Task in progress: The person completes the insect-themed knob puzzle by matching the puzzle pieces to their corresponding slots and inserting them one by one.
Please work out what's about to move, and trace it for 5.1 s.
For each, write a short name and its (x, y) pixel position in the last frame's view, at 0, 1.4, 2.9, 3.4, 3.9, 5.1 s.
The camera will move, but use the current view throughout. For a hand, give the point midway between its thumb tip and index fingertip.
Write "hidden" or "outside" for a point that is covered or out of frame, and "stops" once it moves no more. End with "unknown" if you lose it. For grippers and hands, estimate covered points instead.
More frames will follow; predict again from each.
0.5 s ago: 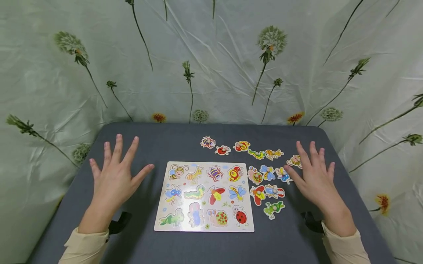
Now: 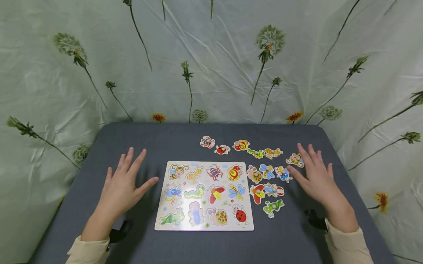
left hand: (148, 166) (158, 211) unknown
right hand: (292, 155) (298, 159) (302, 162) (301, 163) (301, 164) (296, 159)

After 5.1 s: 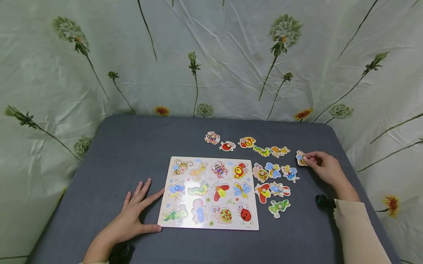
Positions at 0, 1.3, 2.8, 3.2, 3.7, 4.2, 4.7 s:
striped bee puzzle piece with curled antennae: (303, 158) (247, 153) (195, 162) (189, 164) (182, 167) stops
right hand: (303, 159) (246, 153) (194, 163) (187, 165) (182, 167) (178, 167) (176, 168)

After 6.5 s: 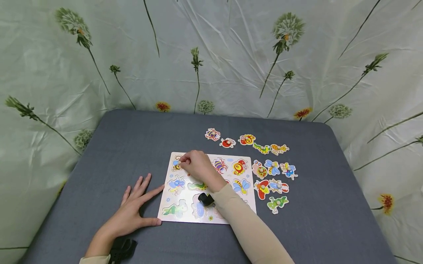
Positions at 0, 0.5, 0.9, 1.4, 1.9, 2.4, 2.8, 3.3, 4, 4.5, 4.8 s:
right hand: (178, 164) (187, 159) (200, 158) (222, 153) (243, 149) (259, 148) (271, 147) (282, 146) (279, 147) stops

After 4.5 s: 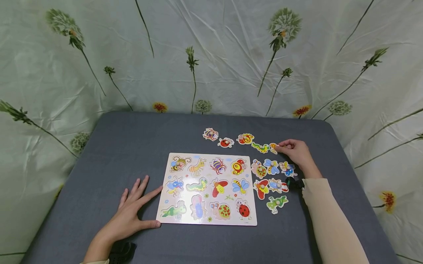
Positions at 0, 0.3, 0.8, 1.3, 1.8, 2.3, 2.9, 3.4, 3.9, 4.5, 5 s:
orange ant puzzle piece: (277, 148) (277, 148) (286, 149) stops
right hand: (276, 147) (276, 147) (285, 148) stops

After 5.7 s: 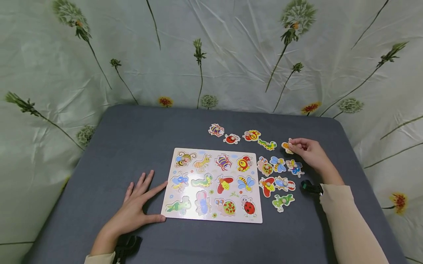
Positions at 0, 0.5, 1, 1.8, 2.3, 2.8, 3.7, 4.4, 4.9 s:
orange ant puzzle piece: (290, 147) (276, 145) (261, 148) (236, 153) (226, 155) (215, 159) (204, 165) stops
right hand: (288, 144) (274, 144) (260, 148) (234, 152) (224, 154) (212, 158) (199, 163) stops

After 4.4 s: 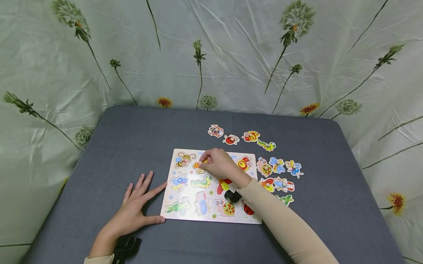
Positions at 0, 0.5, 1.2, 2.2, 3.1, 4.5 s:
right hand: (197, 165) (198, 166) (217, 147) (225, 128) (217, 128) (216, 129)

